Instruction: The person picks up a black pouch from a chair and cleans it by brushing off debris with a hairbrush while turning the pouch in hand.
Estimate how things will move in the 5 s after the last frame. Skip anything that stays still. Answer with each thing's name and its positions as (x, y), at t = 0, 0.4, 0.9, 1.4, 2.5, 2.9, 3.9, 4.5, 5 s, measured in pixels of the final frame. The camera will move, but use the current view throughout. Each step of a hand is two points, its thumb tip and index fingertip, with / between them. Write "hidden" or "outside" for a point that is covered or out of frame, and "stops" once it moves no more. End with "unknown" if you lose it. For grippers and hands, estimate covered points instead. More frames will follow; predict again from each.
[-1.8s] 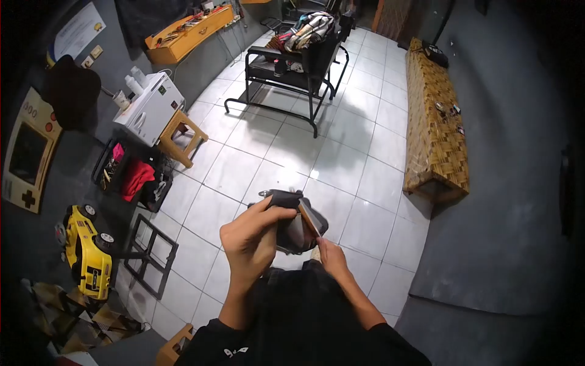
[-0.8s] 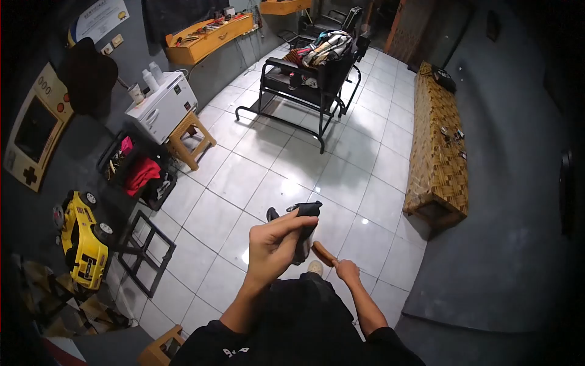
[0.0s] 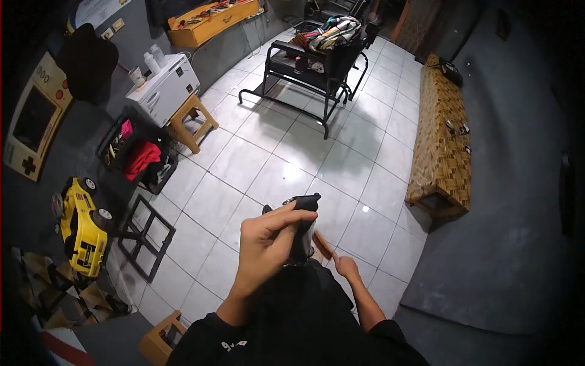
black fabric pouch: (300, 231) (308, 223) (288, 223) (268, 226) (211, 240) (268, 245) (309, 240) (291, 233) (294, 229)
brown wooden hairbrush: (324, 247) (323, 220) (315, 216) (310, 244) (279, 210) (326, 199) (328, 247) (324, 263) (313, 221)
left hand: (294, 222)/(311, 212) (299, 220)/(316, 210) (280, 208)/(295, 200) (259, 213)/(272, 210) (231, 251)/(239, 252) (256, 253)/(257, 242) (319, 238)/(316, 236) (299, 235)/(296, 231) (294, 213)/(292, 214)
right hand: (332, 253)/(338, 262) (329, 242)/(319, 258) (326, 239)/(324, 250) (318, 252)/(322, 262) (254, 245)/(255, 243) (292, 242)/(295, 244) (334, 259)/(333, 270) (334, 266)/(341, 273) (324, 250)/(319, 264)

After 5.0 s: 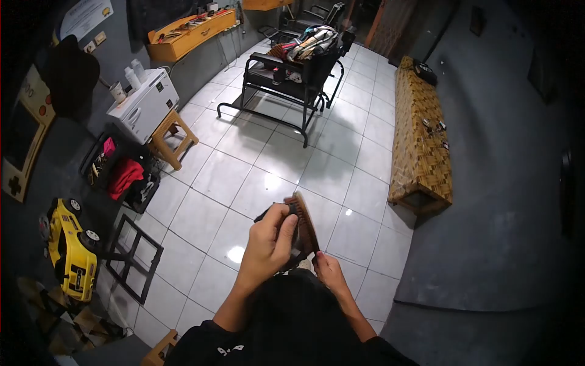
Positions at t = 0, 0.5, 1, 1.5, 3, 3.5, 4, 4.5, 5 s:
black fabric pouch: (294, 233) (296, 233) (280, 229) (284, 236) (294, 215) (292, 213) (288, 218) (289, 213) (281, 211)
brown wooden hairbrush: (305, 227) (316, 226) (310, 265) (292, 221) (311, 220) (318, 241) (317, 264) (322, 224) (312, 237)
left hand: (293, 218)/(291, 220) (293, 215)/(294, 217) (268, 203)/(273, 202) (279, 215)/(276, 208) (304, 226)/(279, 187) (308, 239)/(276, 187) (301, 239)/(270, 191) (311, 236)/(268, 186) (298, 226)/(258, 184)
right hand: (319, 253)/(315, 268) (326, 252)/(315, 260) (321, 270)/(325, 274) (306, 246)/(304, 258) (321, 251)/(313, 257) (325, 258)/(321, 266) (316, 268)/(323, 273) (332, 251)/(325, 264) (323, 255)/(322, 268)

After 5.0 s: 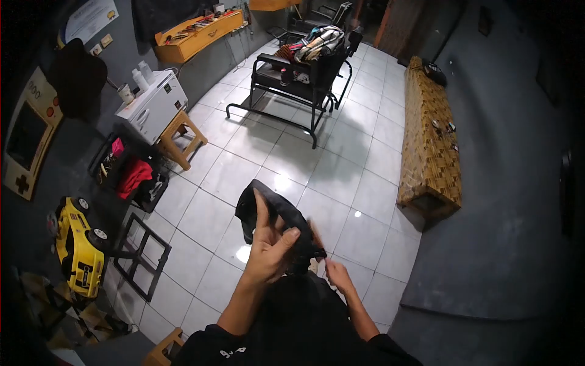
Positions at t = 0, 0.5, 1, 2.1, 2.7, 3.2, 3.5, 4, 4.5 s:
black fabric pouch: (282, 217) (278, 203) (287, 200) (247, 214) (256, 219) (291, 228) (291, 223) (303, 226) (308, 228)
brown wooden hairbrush: (317, 241) (312, 255) (309, 198) (305, 244) (305, 269) (305, 222) (318, 263) (313, 225) (317, 223)
left hand: (298, 233)/(259, 190) (293, 211)/(245, 165) (306, 210)/(250, 165) (263, 222)/(191, 209) (268, 232)/(197, 207) (296, 244)/(258, 189) (293, 237)/(259, 184) (299, 249)/(294, 194) (307, 250)/(296, 194)
right hand: (327, 259)/(327, 272) (320, 261)/(324, 271) (323, 245)/(315, 259) (311, 255)/(314, 260) (313, 270)/(316, 276) (324, 250)/(316, 255) (325, 267)/(327, 275) (324, 254)/(320, 260) (332, 249)/(320, 256)

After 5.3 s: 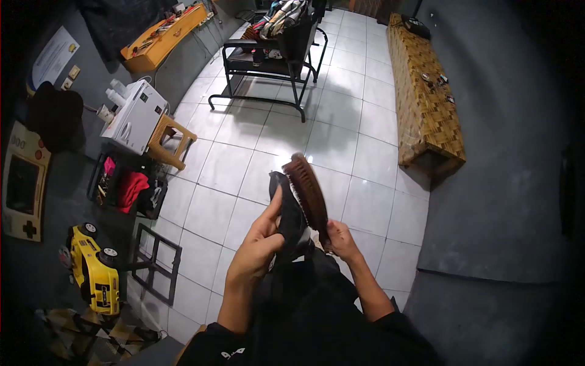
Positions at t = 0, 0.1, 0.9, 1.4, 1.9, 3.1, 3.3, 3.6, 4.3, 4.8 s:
black fabric pouch: (290, 220) (293, 230) (291, 239) (287, 229) (276, 231) (229, 232) (215, 238) (211, 241) (247, 230) (248, 228)
brown wooden hairbrush: (310, 197) (305, 194) (297, 211) (318, 223) (300, 222) (272, 203) (272, 214) (302, 236) (276, 224) (295, 235)
left hand: (283, 243)/(283, 187) (285, 244)/(287, 188) (293, 226)/(295, 204) (271, 216)/(277, 218) (233, 261)/(236, 254) (204, 213)/(218, 221) (176, 232)/(193, 237) (186, 228)/(190, 225) (224, 222)/(216, 210) (243, 248)/(245, 249)
right hand: (329, 220)/(319, 235) (326, 219)/(319, 235) (326, 231)/(318, 243) (330, 235)/(334, 243) (312, 235)/(319, 239) (296, 212)/(305, 226) (293, 220)/(304, 231) (309, 239)/(321, 241) (268, 250)/(264, 246) (279, 247)/(270, 246)

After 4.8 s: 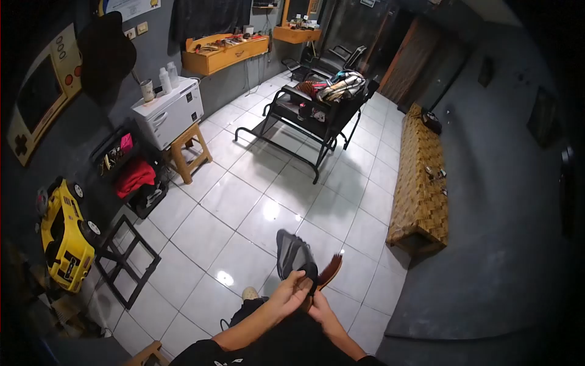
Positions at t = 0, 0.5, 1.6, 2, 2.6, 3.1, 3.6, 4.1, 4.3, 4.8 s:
black fabric pouch: (295, 259) (271, 282) (298, 280) (308, 276) (311, 267) (303, 255) (307, 257) (288, 272) (297, 282) (294, 252)
brown wooden hairbrush: (327, 274) (307, 281) (329, 258) (331, 253) (331, 237) (315, 263) (331, 229) (305, 274) (313, 259) (312, 265)
left hand: (302, 273)/(302, 274) (278, 286)/(278, 288) (288, 275)/(289, 264) (300, 273)/(296, 267) (290, 259)/(286, 259) (274, 285)/(276, 282) (278, 245)/(285, 237) (269, 295)/(270, 293) (275, 273)/(276, 272) (271, 290)/(278, 279)
right hand: (309, 282)/(302, 280) (298, 295)/(291, 296) (319, 290)/(317, 283) (327, 283)/(324, 279) (340, 256)/(342, 258) (326, 284)/(326, 278) (341, 252)/(339, 249) (317, 292)/(320, 294) (322, 277)/(324, 279) (323, 287)/(325, 284)

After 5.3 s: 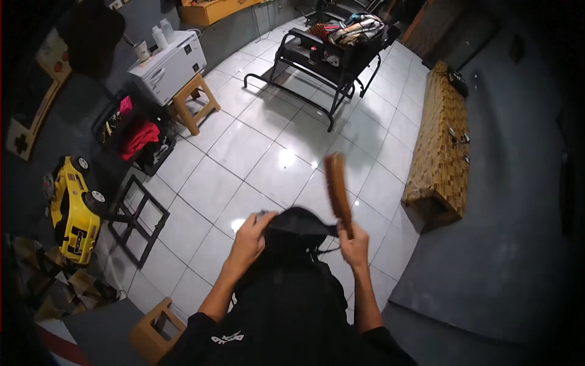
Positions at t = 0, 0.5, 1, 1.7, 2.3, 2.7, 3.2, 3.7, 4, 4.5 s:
black fabric pouch: (297, 231) (287, 219) (311, 226) (295, 238) (280, 232) (288, 230) (314, 207) (342, 217) (343, 196) (316, 192)
brown wooden hairbrush: (339, 194) (304, 247) (417, 225) (331, 203) (302, 243) (320, 203) (362, 183) (385, 185) (355, 195) (370, 196)
left hand: (260, 230)/(274, 213) (258, 266)/(267, 262) (265, 234)/(277, 218) (261, 233)/(271, 222) (259, 256)/(266, 253) (249, 217)/(244, 201) (315, 242)/(319, 210) (355, 210)/(354, 215) (370, 216)/(369, 220) (343, 176)/(348, 182)
right hand: (342, 225)/(342, 226) (317, 264)/(322, 264) (371, 227)/(365, 224) (336, 234)/(338, 234) (316, 265)/(319, 264) (324, 242)/(328, 228) (348, 230)/(348, 218) (362, 223)/(364, 216) (325, 243)/(330, 231) (349, 224)/(354, 221)

